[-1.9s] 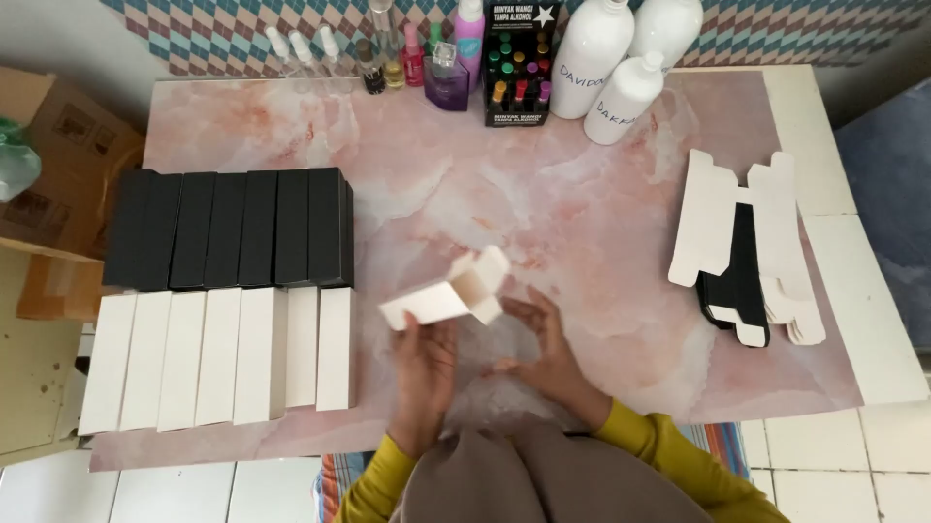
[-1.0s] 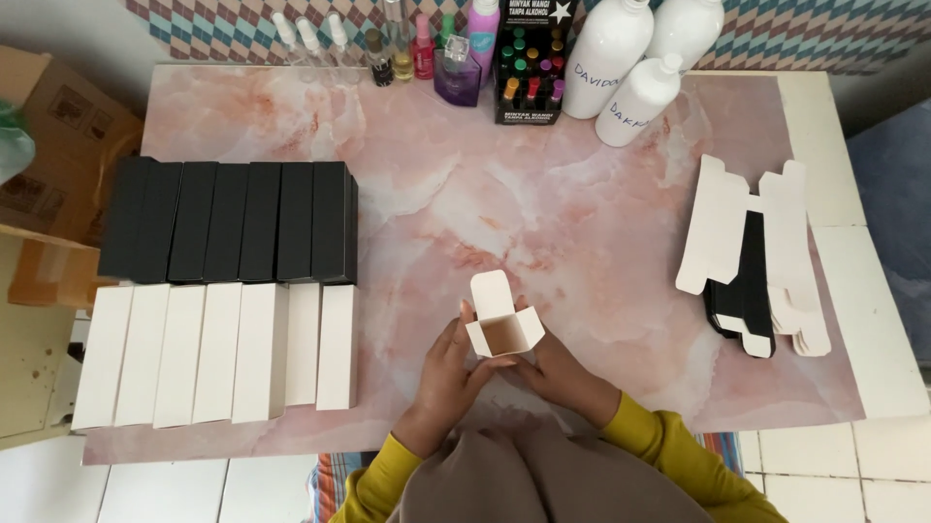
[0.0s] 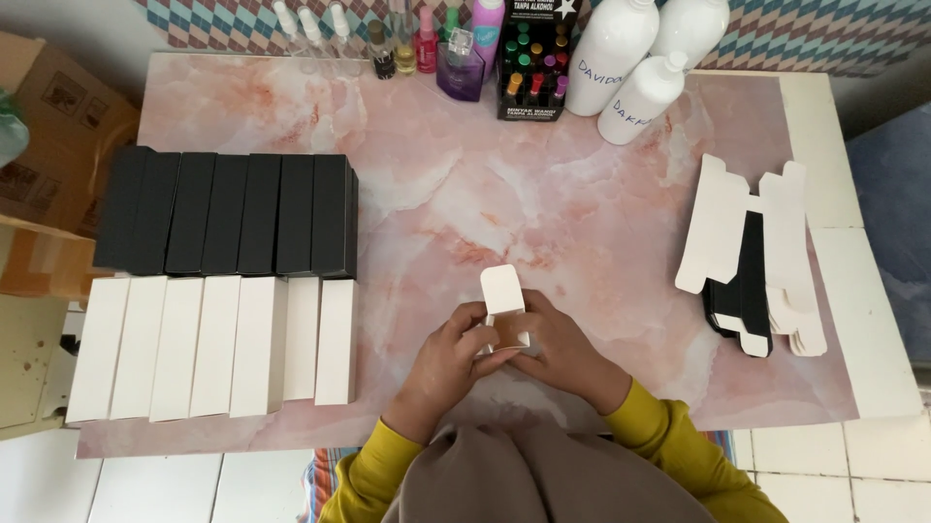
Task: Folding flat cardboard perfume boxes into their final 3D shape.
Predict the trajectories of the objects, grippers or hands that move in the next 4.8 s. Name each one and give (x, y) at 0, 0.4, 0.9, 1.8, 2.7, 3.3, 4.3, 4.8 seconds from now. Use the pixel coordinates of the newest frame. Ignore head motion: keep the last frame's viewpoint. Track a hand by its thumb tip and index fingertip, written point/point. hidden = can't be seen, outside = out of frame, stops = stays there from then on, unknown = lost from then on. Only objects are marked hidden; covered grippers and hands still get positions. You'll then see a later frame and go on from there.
white cardboard perfume box: (506, 324) (508, 334) (508, 337) (509, 332) (506, 326) (504, 290) (502, 288) (513, 294)
left hand: (514, 353)/(492, 336) (515, 354)/(498, 337) (515, 353)/(480, 329) (514, 352)/(496, 319) (509, 350)/(505, 339) (511, 367)/(469, 300) (513, 347)/(491, 292) (523, 353)/(492, 304)
right hand: (490, 354)/(504, 326) (518, 358)/(508, 333) (525, 357)/(526, 329) (517, 348)/(513, 335) (521, 349)/(511, 338) (498, 303)/(537, 234) (506, 224)/(515, 230) (498, 289)/(513, 236)

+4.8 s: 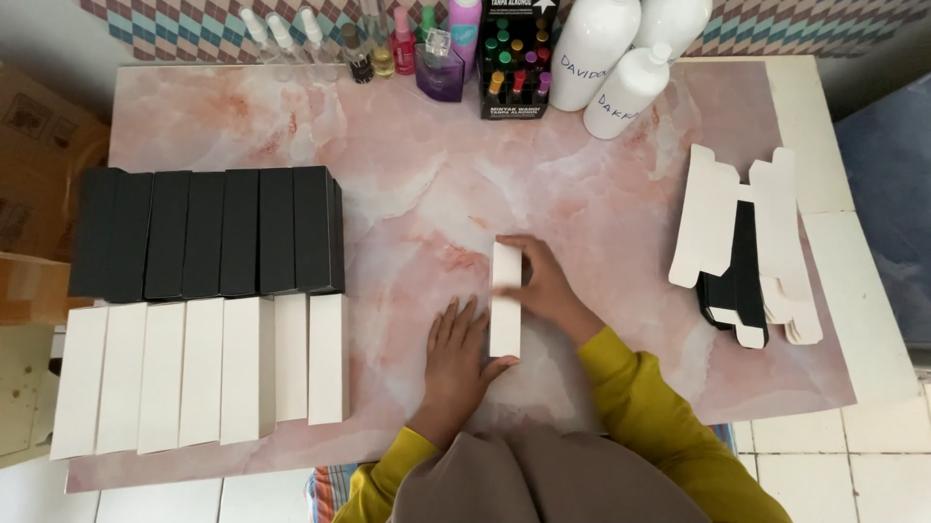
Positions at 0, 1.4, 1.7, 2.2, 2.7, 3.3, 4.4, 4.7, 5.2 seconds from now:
white cardboard perfume box: (506, 299) (523, 303) (525, 309) (522, 311) (525, 310) (531, 313) (535, 315) (534, 314) (518, 317)
left hand: (519, 359)/(485, 311) (518, 363)/(498, 312) (521, 369)/(505, 312) (520, 372)/(524, 324) (523, 371)/(523, 322) (520, 371)/(512, 316) (522, 373)/(527, 331) (524, 373)/(526, 330) (524, 367)/(500, 320)
right hand: (490, 296)/(503, 240) (506, 266)/(520, 235) (511, 341)/(517, 251) (524, 272)/(529, 231) (533, 252)/(535, 238) (516, 272)/(524, 246) (529, 318)/(533, 253) (549, 249)/(544, 244) (497, 283)/(499, 259)

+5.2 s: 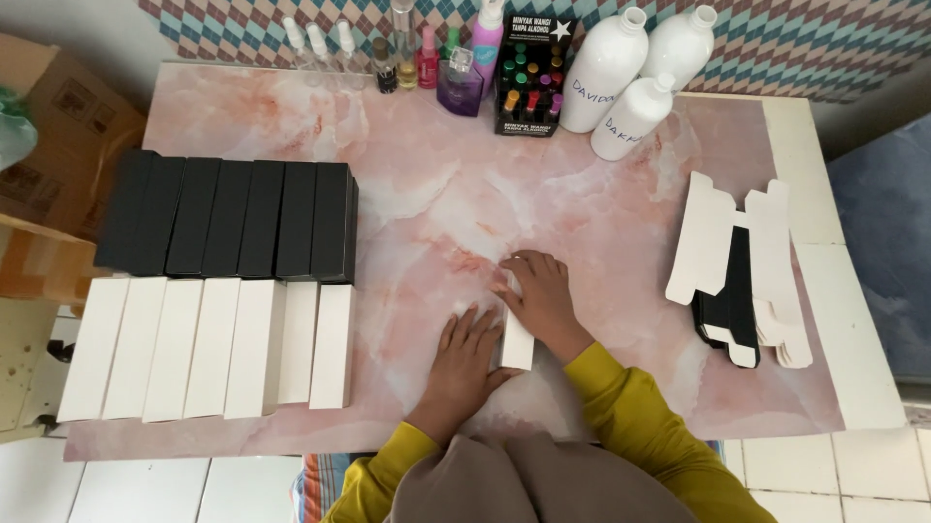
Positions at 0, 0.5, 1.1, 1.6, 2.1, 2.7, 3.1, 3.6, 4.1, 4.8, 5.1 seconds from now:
left hand: (521, 370)/(500, 323) (518, 370)/(515, 320) (520, 374)/(520, 323) (519, 375)/(506, 317) (523, 381)/(505, 326) (522, 377)/(504, 323) (522, 378)/(504, 324) (517, 382)/(511, 320) stops
right hand: (499, 288)/(503, 265) (501, 244)/(515, 252) (521, 253)/(525, 254) (534, 297)/(549, 259) (520, 294)/(531, 254) (516, 326)/(536, 259) (532, 271)/(536, 254) (535, 270)/(540, 257) (519, 289)/(531, 258) stops

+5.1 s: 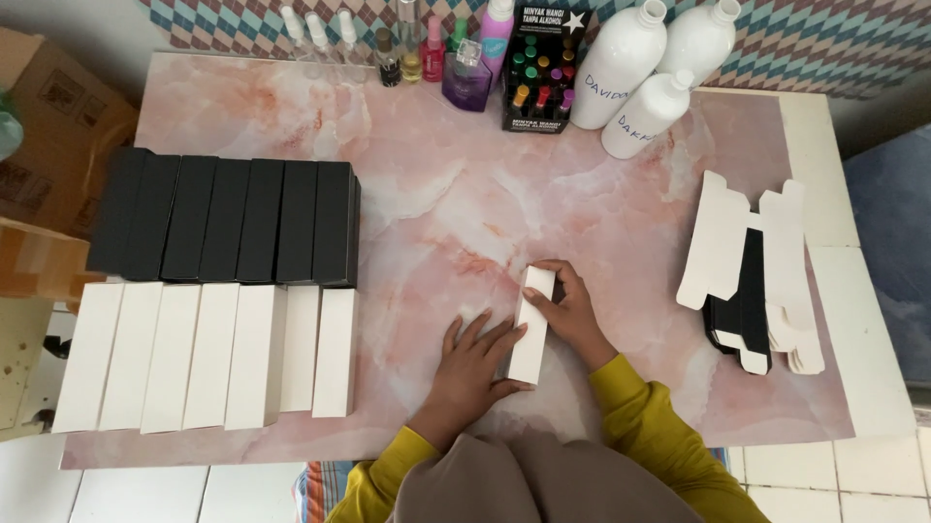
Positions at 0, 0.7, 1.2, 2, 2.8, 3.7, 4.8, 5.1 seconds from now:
white cardboard perfume box: (531, 324) (531, 324) (532, 324) (526, 326) (523, 321) (527, 316) (387, 358) (332, 372)
left hand: (530, 385)/(524, 322) (531, 385)/(525, 322) (531, 386)/(525, 323) (530, 389)/(510, 320) (527, 385)/(511, 315) (523, 376)/(526, 332) (379, 422)/(386, 414) (348, 428)/(340, 420)
right hand: (528, 288)/(539, 265) (527, 289)/(536, 266) (539, 271)/(535, 263) (512, 343)/(523, 261) (533, 264)/(543, 245) (535, 260)/(530, 251) (397, 345)/(393, 306) (330, 358)/(322, 323)

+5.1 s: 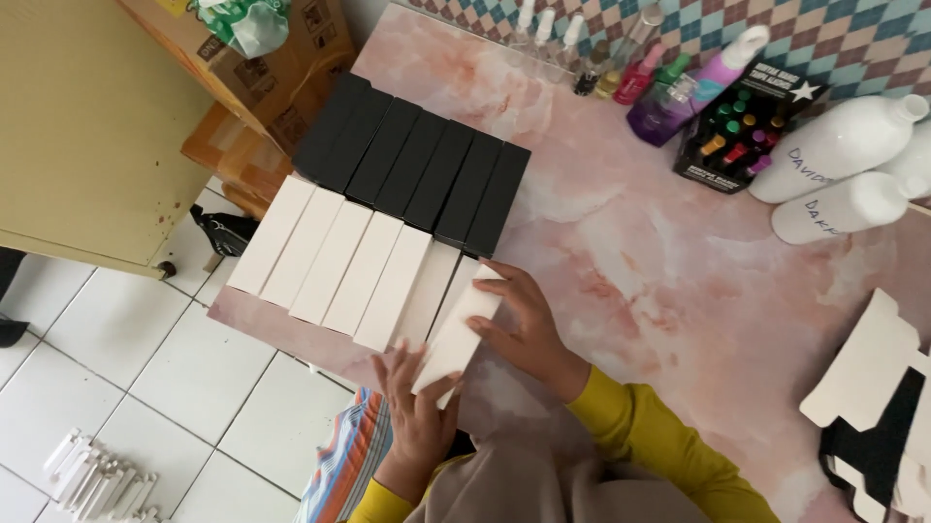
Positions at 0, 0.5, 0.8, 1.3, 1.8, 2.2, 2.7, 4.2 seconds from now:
white cardboard perfume box: (460, 331) (424, 308) (424, 303) stops
left hand: (459, 386)/(456, 377) (424, 358)/(422, 357) (425, 352)/(422, 351) (426, 347)/(419, 348) (425, 344)/(418, 347) (434, 353)/(414, 339) (585, 371)/(615, 346) (701, 408)/(731, 362)
right hand: (471, 319)/(475, 286) (432, 299)/(429, 267) (431, 293)/(429, 261) (431, 289)/(426, 255) (433, 292)/(427, 254) (449, 300)/(442, 258) (578, 353)/(587, 317) (730, 377)/(737, 376)

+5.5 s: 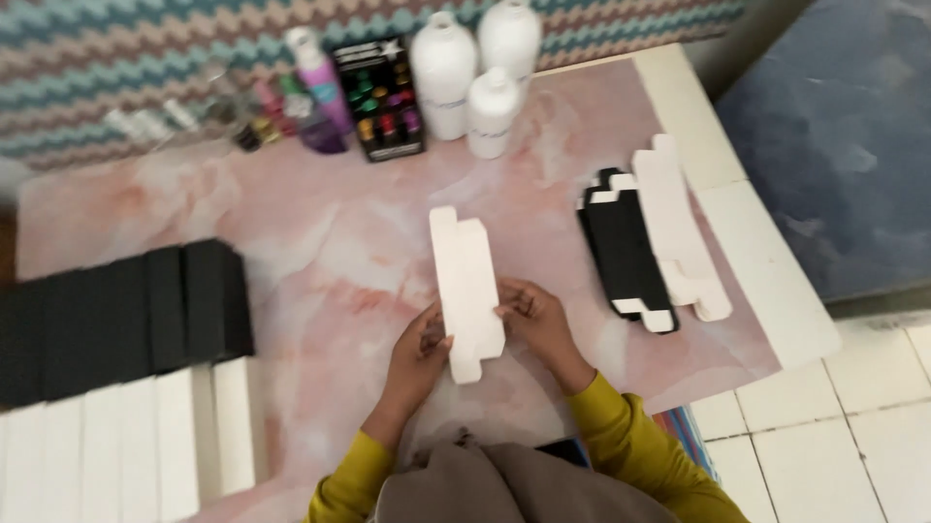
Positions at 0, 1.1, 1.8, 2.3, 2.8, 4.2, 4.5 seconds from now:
flat white cardboard box blank: (467, 291) (395, 339) (412, 338) (429, 353) (422, 353) (422, 368) (421, 372)
left hand: (453, 335)/(436, 299) (431, 405)/(392, 353) (436, 413)/(406, 346) (446, 418)/(407, 337) (426, 382)/(409, 337) (432, 418)/(429, 338) (422, 404)/(447, 362)
right hand: (494, 308)/(499, 277) (411, 375)/(418, 333) (420, 378)/(423, 328) (439, 336)/(447, 312) (442, 337)/(441, 293) (415, 384)/(413, 373) (423, 347)/(421, 346)

